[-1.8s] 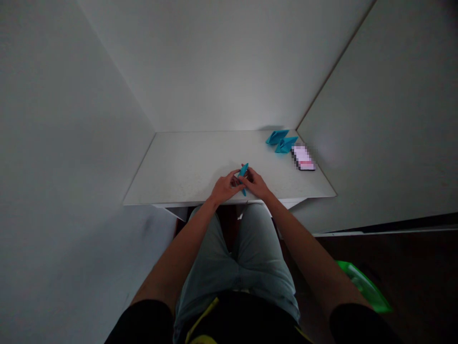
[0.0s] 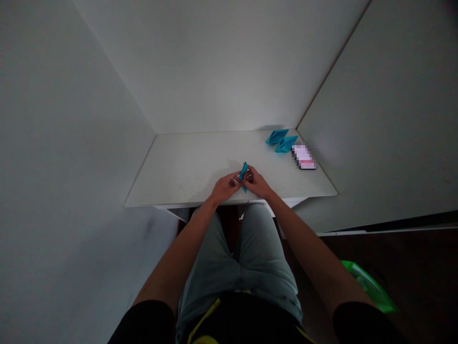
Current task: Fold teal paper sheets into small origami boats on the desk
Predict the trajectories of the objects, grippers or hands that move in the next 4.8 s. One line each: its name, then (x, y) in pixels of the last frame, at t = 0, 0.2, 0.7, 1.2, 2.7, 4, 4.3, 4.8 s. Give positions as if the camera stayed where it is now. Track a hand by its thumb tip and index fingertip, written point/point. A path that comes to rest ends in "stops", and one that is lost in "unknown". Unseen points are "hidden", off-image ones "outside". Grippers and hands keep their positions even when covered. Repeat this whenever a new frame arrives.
left hand: (240, 185)/(243, 173) (240, 185)/(242, 172) (240, 185)/(241, 167) (238, 183)/(237, 168) (239, 178)/(233, 170) (219, 165)/(220, 170) (234, 173)/(229, 171) (229, 169)/(229, 179)
right hand: (241, 182)/(241, 164) (240, 182)/(242, 164) (240, 182)/(243, 162) (242, 182)/(243, 162) (242, 175)/(243, 171) (257, 164)/(258, 166) (255, 164)/(257, 167) (246, 171)/(250, 181)

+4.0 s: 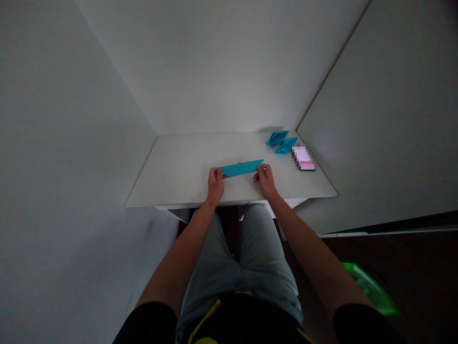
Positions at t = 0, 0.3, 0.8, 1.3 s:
left hand: (220, 166)/(220, 172) (235, 174)/(229, 172) (230, 170)/(230, 180) (215, 164)/(219, 175)
right hand: (257, 165)/(259, 167) (255, 166)/(257, 168) (246, 172)/(250, 182) (254, 167)/(246, 169)

